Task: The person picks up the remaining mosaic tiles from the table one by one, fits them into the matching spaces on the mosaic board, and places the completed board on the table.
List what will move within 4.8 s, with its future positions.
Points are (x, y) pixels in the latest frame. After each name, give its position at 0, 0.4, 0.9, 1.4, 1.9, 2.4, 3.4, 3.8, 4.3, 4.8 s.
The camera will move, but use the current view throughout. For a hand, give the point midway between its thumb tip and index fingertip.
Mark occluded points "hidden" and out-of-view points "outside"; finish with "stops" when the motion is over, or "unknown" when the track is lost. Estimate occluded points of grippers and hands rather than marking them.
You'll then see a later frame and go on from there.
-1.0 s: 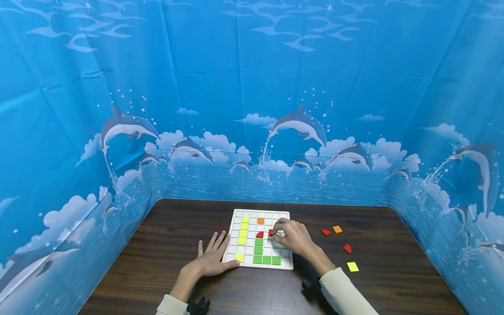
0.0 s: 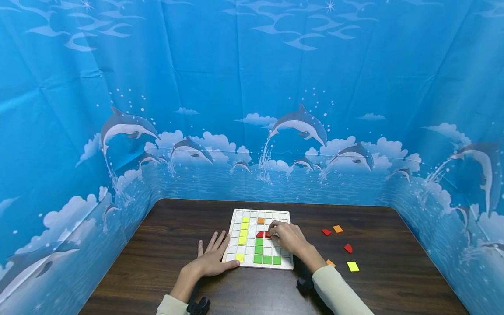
right hand: (263, 238) (263, 239) (263, 241) (270, 239) (281, 238) (299, 235) (320, 237) stops

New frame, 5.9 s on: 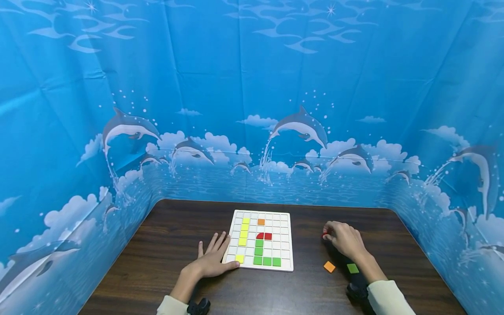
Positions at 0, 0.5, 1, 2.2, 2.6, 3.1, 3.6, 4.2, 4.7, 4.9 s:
red quarter-circle tile: (324, 234) (321, 234) (312, 233) (292, 230) (284, 229) (278, 229) (276, 231) (275, 235) stops
right hand: (319, 236) (314, 235) (305, 232) (286, 227) (279, 228) (273, 228) (271, 230) (271, 235) stops

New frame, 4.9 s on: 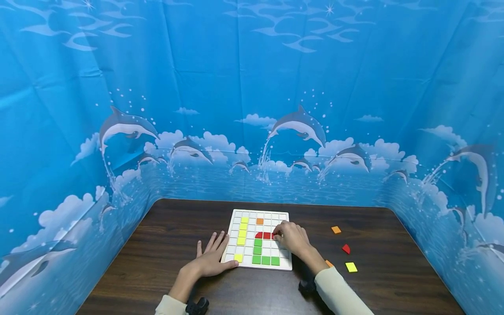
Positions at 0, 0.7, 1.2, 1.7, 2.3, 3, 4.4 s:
right hand: (268, 237) (270, 238) (277, 235) (287, 235) (302, 232) (323, 230) (331, 233)

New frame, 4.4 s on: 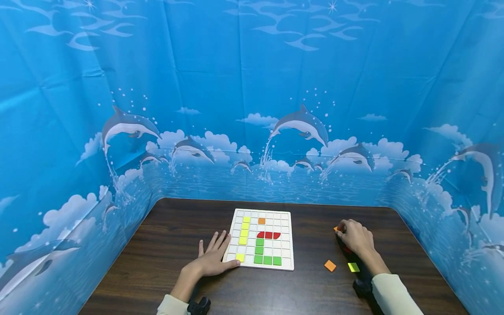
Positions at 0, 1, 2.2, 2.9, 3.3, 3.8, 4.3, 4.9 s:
orange square tile: (337, 229) (331, 227) (310, 221) (298, 219) (291, 220) (285, 220) (281, 222) (277, 228)
right hand: (333, 233) (327, 230) (305, 226) (293, 224) (286, 224) (279, 224) (274, 226) (271, 230)

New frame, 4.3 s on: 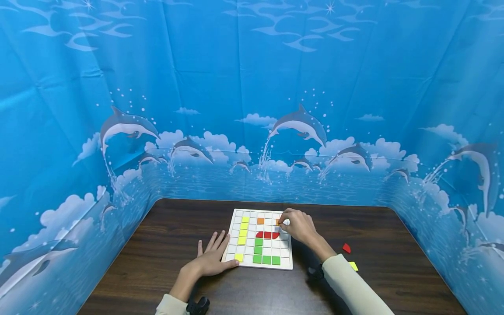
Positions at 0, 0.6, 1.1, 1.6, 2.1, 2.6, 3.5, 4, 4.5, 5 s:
right hand: (273, 226) (270, 230) (270, 230) (271, 232) (272, 232) (277, 232) (303, 231) (320, 234) (336, 239) (339, 250)

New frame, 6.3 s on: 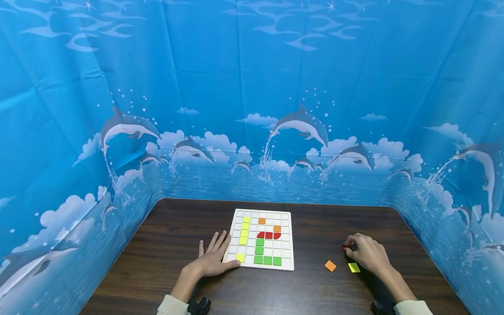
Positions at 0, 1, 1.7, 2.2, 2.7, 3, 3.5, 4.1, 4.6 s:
red quarter-circle tile: (346, 248) (330, 236) (314, 228) (305, 225) (298, 223) (293, 223) (287, 220) (281, 217) (278, 218)
right hand: (340, 250) (323, 240) (308, 232) (298, 228) (291, 227) (286, 225) (279, 223) (273, 220) (271, 220)

